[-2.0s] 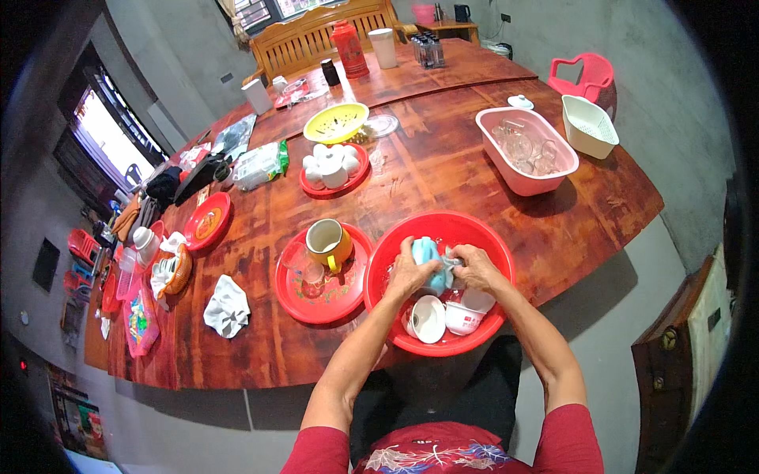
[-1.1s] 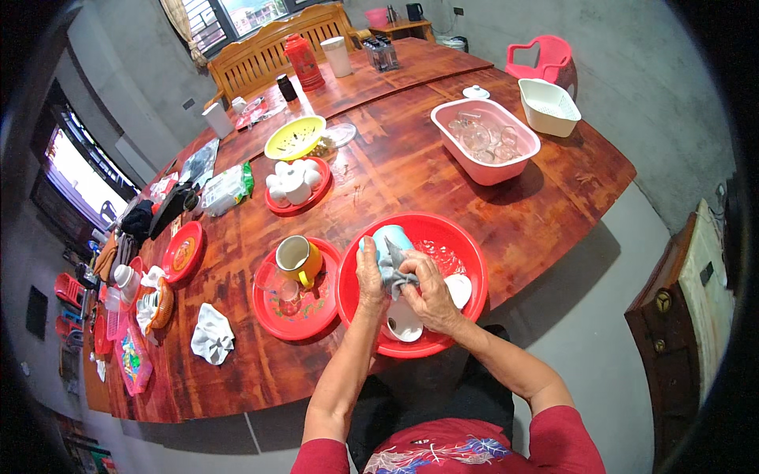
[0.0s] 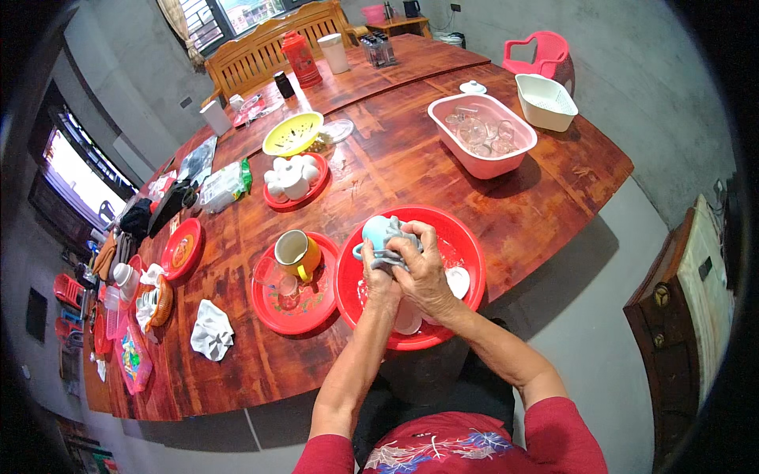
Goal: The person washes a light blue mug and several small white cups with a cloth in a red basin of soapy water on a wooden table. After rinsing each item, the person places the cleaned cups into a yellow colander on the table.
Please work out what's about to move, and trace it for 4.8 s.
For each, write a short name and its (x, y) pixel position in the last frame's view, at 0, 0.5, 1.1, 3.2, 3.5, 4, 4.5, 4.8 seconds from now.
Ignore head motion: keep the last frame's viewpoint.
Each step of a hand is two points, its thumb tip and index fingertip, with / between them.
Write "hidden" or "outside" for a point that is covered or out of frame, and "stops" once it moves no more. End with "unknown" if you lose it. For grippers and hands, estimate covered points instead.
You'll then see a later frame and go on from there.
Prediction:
light blue mug: (379, 238) (382, 249) (384, 249) (378, 244) (374, 253) (379, 256) stops
grey dishcloth: (394, 248) (413, 254) (424, 255) (425, 235) (394, 229) (406, 235) (406, 240) (413, 244)
left hand: (361, 238)/(390, 225) (355, 248)/(376, 234) (353, 238)/(372, 230) (341, 239)/(366, 232) (343, 242)/(363, 232) (350, 248)/(362, 236) stops
right hand: (396, 266)/(394, 245) (426, 265)/(423, 247) (428, 258)/(420, 245) (419, 238)/(415, 213) (405, 234)/(391, 208) (409, 248)/(399, 223) (413, 250)/(395, 231) (407, 246)/(402, 233)

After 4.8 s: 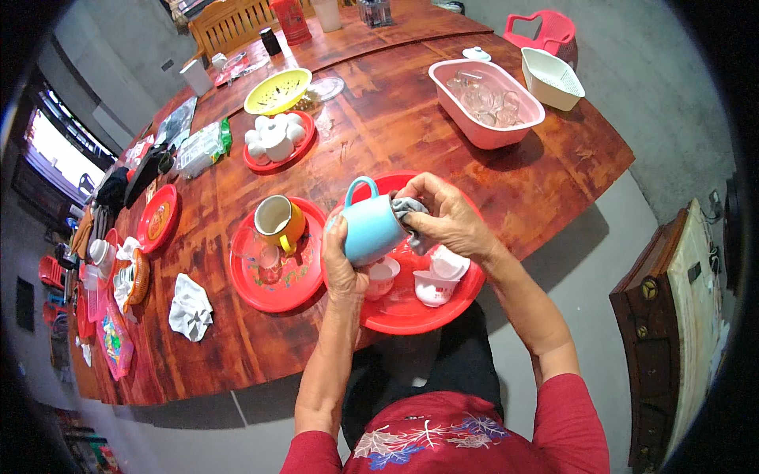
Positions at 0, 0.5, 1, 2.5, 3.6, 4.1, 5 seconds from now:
light blue mug: (372, 229) (370, 230) (353, 225) (360, 229) (372, 244) (389, 214) (379, 237)
grey dishcloth: (412, 217) (418, 229) (415, 207) (408, 227) (415, 257) (372, 226) (420, 221)
left hand: (336, 219)/(345, 207) (345, 223)/(341, 205) (324, 219)/(317, 202) (344, 224)/(322, 210) (364, 242)/(335, 230) (362, 218)/(353, 217) (391, 241)/(345, 223)
right hand: (405, 220)/(399, 203) (406, 216)/(403, 212) (425, 205)/(427, 197) (420, 229)/(408, 219) (423, 270)/(419, 264) (388, 237)/(391, 215) (412, 193)/(405, 198)

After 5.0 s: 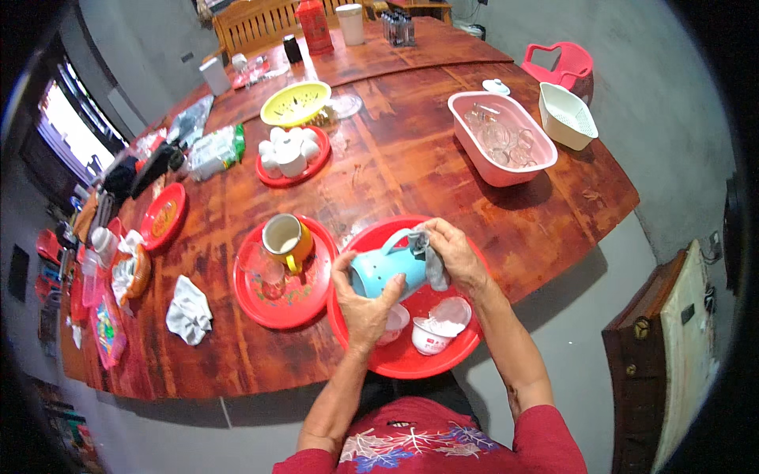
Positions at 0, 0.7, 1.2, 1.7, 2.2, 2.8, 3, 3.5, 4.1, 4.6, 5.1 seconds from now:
light blue mug: (389, 271) (392, 273) (396, 275) (390, 265) (400, 257) (270, 289) (263, 296) (268, 290) stops
grey dishcloth: (429, 258) (403, 235) (405, 244) (429, 265) (439, 251) (429, 276) (428, 274) (429, 278) (410, 275) (414, 260) (395, 277)
white ceramic funnel-like cup: (394, 322) (394, 322) (394, 322) (394, 322) (394, 322) (394, 322) (394, 322) (394, 322) (393, 318) (391, 315) (388, 273)
left hand: (400, 277)/(357, 254) (382, 268)/(363, 250) (374, 262)/(376, 250) (357, 244)/(384, 238) (410, 260)/(377, 240) (251, 292)/(258, 278) (248, 298)/(255, 286) (246, 288)/(243, 291) (392, 337)/(384, 328) (386, 314)/(377, 314) (394, 282)/(397, 278)
right hand: (425, 230)/(418, 234) (405, 240)/(402, 239) (412, 255)/(404, 238) (420, 276)/(424, 251) (429, 252)/(429, 241) (431, 278)/(425, 272) (431, 277)/(424, 273) (428, 283)/(426, 277) (418, 279)/(415, 267) (425, 271)/(421, 261) (399, 294)/(404, 278)

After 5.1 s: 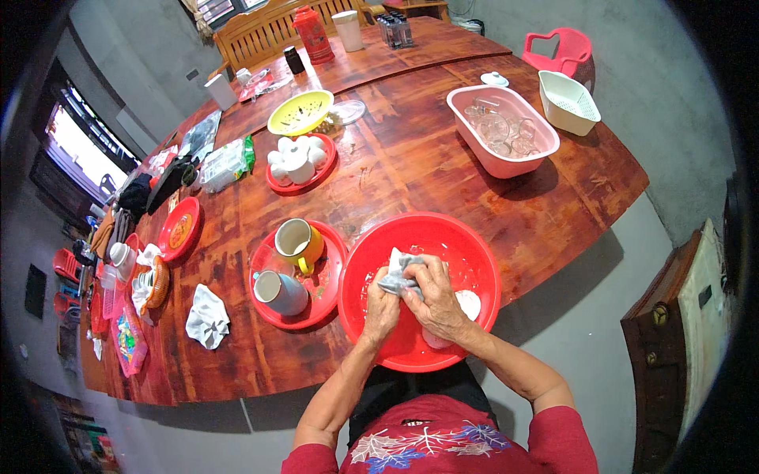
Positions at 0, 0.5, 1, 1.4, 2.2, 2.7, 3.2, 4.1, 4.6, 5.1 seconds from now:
grey dishcloth: (401, 273) (410, 248) (410, 257) (425, 262) (400, 242) (389, 248) (422, 280) (390, 280) (428, 263) (409, 283)
white ceramic funnel-like cup: (393, 268) (405, 275) (401, 278) (387, 267) (397, 272) (407, 286) (392, 273) (399, 263) (402, 276) (404, 270)
left hand: (401, 278)/(405, 274) (411, 279)/(415, 266) (400, 281)/(405, 265) (377, 271)/(382, 258) (394, 276)/(395, 262) (393, 278)/(396, 264) (376, 270)/(387, 259) (379, 275)/(396, 261) (371, 272)/(392, 258) (382, 270)/(405, 260)
right hand: (406, 289)/(409, 273) (411, 242)/(410, 244) (412, 253)/(404, 253) (426, 282)/(426, 270) (412, 254)/(408, 243) (402, 256)/(393, 243) (426, 277)/(424, 270) (407, 299)/(400, 288) (426, 263)/(421, 253) (410, 304)/(402, 288)

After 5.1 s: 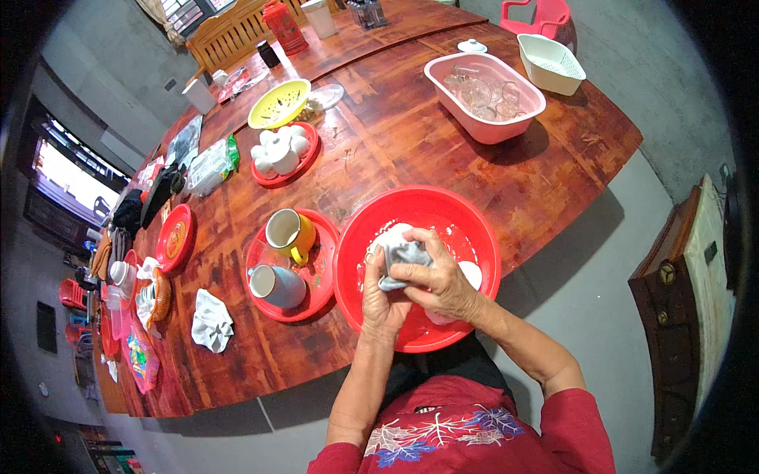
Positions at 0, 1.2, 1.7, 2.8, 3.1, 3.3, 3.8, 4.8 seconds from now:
grey dishcloth: (404, 260) (395, 228) (426, 255) (392, 263) (394, 270) (411, 236) (418, 258) (370, 265)
white ceramic funnel-like cup: (393, 245) (408, 269) (387, 261) (396, 257) (393, 258) (385, 259) (378, 264) (382, 251)
left hand: (375, 250)/(398, 237) (412, 280)/(392, 251) (357, 250)/(386, 237) (367, 244)/(399, 237) (359, 246)/(394, 238) (351, 246)/(386, 237) (344, 257)/(379, 246) (346, 251)/(379, 242)
right hand: (408, 281)/(397, 265) (397, 230)/(398, 223) (432, 259)/(423, 244) (395, 271)/(400, 268) (390, 258)/(384, 258) (414, 230)/(406, 230) (427, 264)/(419, 255) (383, 275)/(372, 265)

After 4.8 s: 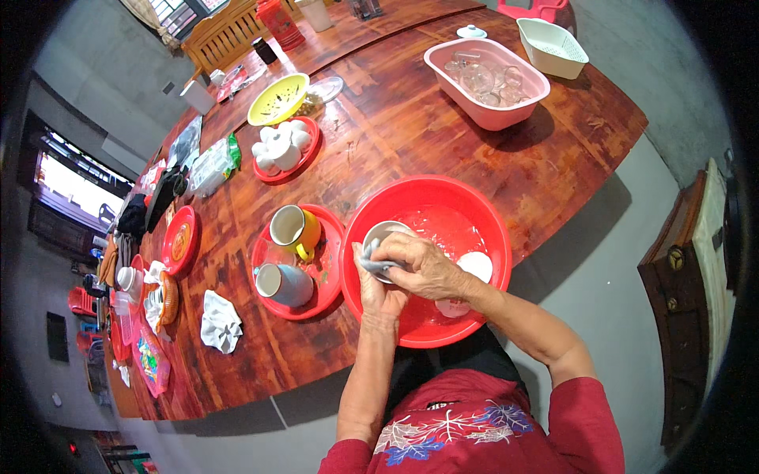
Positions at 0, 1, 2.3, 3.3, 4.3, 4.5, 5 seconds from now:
grey dishcloth: (376, 261) (393, 241) hidden (442, 249) (442, 228) (424, 222) (432, 226)
white ceramic funnel-like cup: (388, 245) (390, 249) (418, 258) (309, 263) (315, 269) stops
white cup with red print: (452, 306) (452, 306) (452, 306) (452, 306) (452, 306) (452, 306) (420, 282)
left hand: (351, 247)/(385, 236) (351, 243)/(383, 231) (444, 264)/(402, 231) (304, 269)/(312, 254) (299, 290)/(289, 289) (421, 289)/(396, 264) (444, 280)/(416, 269)
right hand: (389, 271)/(378, 261) (401, 264)/(398, 254) (433, 265)/(423, 246) (438, 250)/(429, 243) (441, 239)/(438, 226) (433, 242)/(425, 232) (440, 245)/(430, 234)

